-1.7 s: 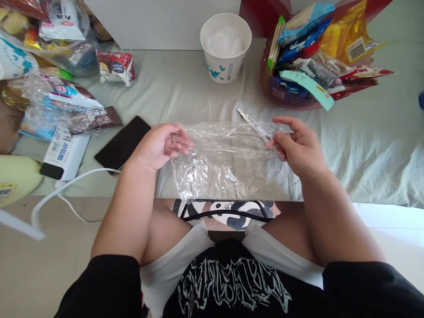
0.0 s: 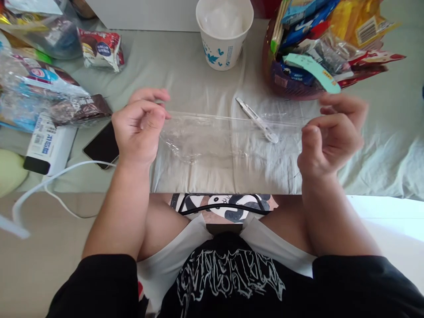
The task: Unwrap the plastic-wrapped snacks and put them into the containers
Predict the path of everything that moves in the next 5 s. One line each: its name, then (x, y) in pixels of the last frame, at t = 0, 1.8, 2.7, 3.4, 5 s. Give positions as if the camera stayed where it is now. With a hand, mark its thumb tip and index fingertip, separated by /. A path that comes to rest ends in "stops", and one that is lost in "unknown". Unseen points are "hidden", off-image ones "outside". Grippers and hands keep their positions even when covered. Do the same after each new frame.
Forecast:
clear plastic wrap sheet: (232, 137) (232, 168) (232, 135) (231, 136) hidden
left hand: (162, 113)/(164, 119) (215, 127)/(217, 139) (226, 140)/(226, 131) (215, 139)/(218, 136) (183, 119)/(187, 133)
right hand: (309, 124)/(298, 131) (262, 137)/(254, 149) (238, 135)/(242, 141) (242, 134)/(250, 120) unknown

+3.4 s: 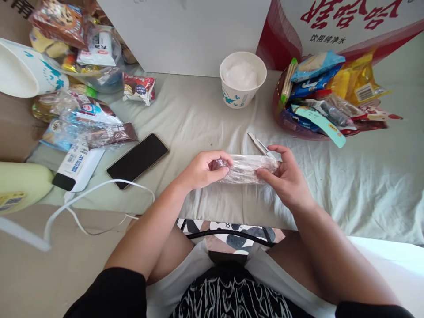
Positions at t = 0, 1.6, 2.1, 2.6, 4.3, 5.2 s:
red bowl of snacks: (323, 102) (323, 102) (323, 102) (323, 102) outside outside
red wrapped snack pack: (139, 88) (139, 88) (138, 92) (154, 86) stops
left hand: (230, 170)/(233, 167) (207, 158)/(209, 168) (209, 165)/(211, 172) (214, 167)/(214, 173) (375, 89)/(366, 82) (360, 103)/(349, 104)

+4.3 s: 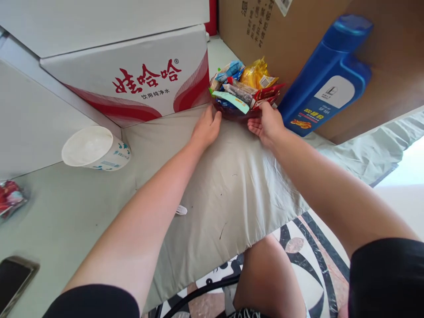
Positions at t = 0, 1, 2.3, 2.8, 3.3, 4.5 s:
red bowl of snacks: (244, 93) (223, 54) hidden hidden hidden hidden
clear plastic container: (1, 168) (1, 168) outside outside (124, 154) (172, 142)
white utility knife: (155, 221) (155, 221) (155, 221) (155, 221) (155, 221) (152, 212)
left hand: (221, 113)/(219, 108) (221, 125)/(221, 125) outside/(44, 317) outside (43, 305)/outside outside

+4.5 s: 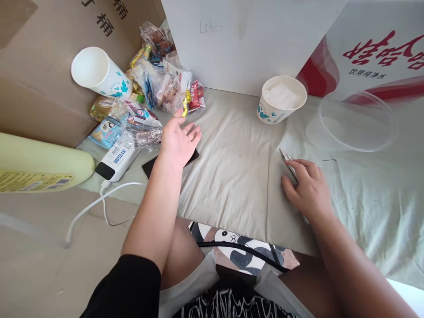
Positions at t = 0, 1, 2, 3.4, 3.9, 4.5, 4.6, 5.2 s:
clear plastic wrap sheet: (172, 94) (273, 188) (267, 155) (274, 177) (277, 175) (265, 188) (263, 192) (259, 200)
white utility knife: (291, 168) (311, 183) (300, 179) (313, 176) stops
bundle of yellow snack bars: (176, 95) (267, 181) (263, 155) (273, 176) (269, 173) (270, 178) stops
left hand: (187, 114)/(188, 109) (270, 179)/(252, 165) (281, 171)/(258, 150) (267, 178)/(267, 159) (228, 154)/(232, 136) (253, 206)/(246, 212) (254, 211)/(248, 216) (244, 166)/(243, 170)
right hand: (284, 175)/(284, 163) (293, 180)/(289, 168) (294, 177)/(292, 163) (290, 189)/(285, 171) (354, 192)/(346, 184) (291, 211)/(282, 203) (287, 206)/(280, 201) (278, 199)/(271, 189)

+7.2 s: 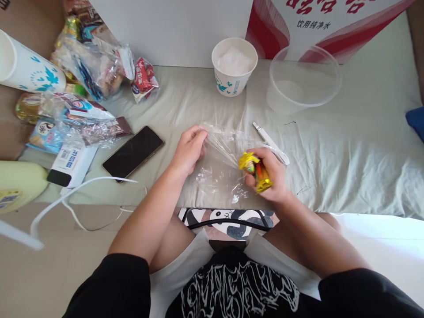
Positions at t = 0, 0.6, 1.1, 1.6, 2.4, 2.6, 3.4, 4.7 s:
clear plastic wrap sheet: (222, 164) (235, 164) (228, 144) (206, 117) (203, 118) (205, 116) (238, 138) (234, 154)
clear plastic container: (303, 79) (303, 79) (303, 79) (298, 84) (301, 86) (299, 85) (285, 75) (285, 75)
bundle of yellow snack bars: (256, 170) (357, 133) (296, 84) (278, 84) stops
left hand: (208, 134)/(204, 137) (203, 132)/(199, 137) (209, 133)/(208, 140) (211, 134)/(207, 142) (210, 135)/(203, 142) (212, 136)/(205, 142) (206, 153)/(197, 163) (198, 121)/(199, 124)
right hand: (244, 172)/(244, 154) (353, 123)/(322, 119) (277, 85)/(291, 83) (295, 90)/(298, 79) (311, 102)/(330, 75) unknown

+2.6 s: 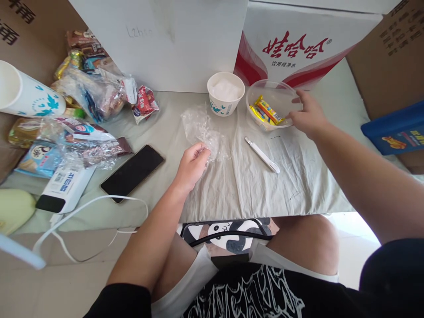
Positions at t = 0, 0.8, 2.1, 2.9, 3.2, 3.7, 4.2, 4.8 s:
clear plastic wrap sheet: (206, 135) (237, 153) (233, 167) (235, 168) (240, 168) (245, 172) (248, 164) (235, 162)
clear plastic container: (280, 106) (269, 101) stops
left hand: (213, 152)/(206, 158) (212, 168)/(202, 177) (200, 139)/(199, 142) (205, 148)/(199, 140) (204, 152)/(199, 143) (193, 143)/(188, 136) (198, 145)/(186, 128) (202, 148)/(191, 128)

